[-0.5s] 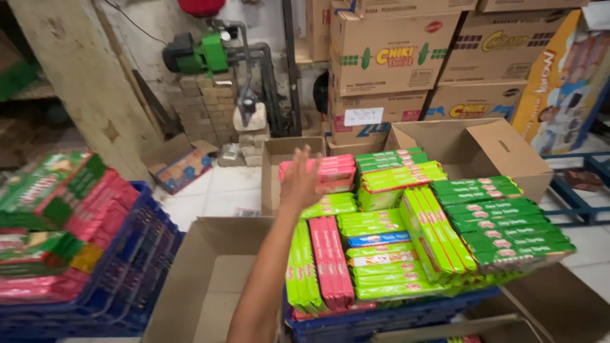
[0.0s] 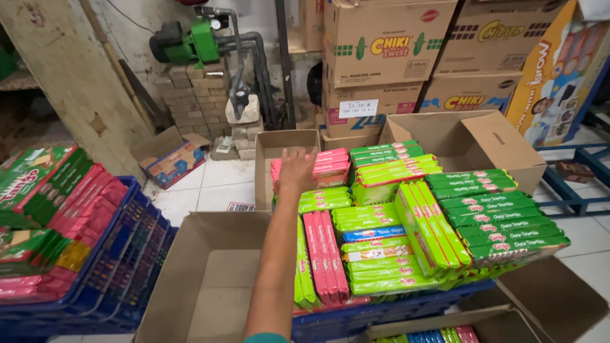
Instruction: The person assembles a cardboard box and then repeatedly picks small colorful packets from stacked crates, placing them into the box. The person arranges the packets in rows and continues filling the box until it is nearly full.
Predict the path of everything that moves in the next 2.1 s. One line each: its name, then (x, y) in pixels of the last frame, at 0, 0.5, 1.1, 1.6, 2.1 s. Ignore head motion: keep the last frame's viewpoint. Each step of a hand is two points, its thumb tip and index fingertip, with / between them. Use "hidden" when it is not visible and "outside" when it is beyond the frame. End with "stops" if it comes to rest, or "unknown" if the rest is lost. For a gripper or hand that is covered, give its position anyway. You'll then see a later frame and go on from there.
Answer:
bunch of pink wafer packets: (311, 169) (340, 180) outside outside outside
left hand: (316, 187)/(317, 153) (330, 219)/(314, 173) outside outside outside

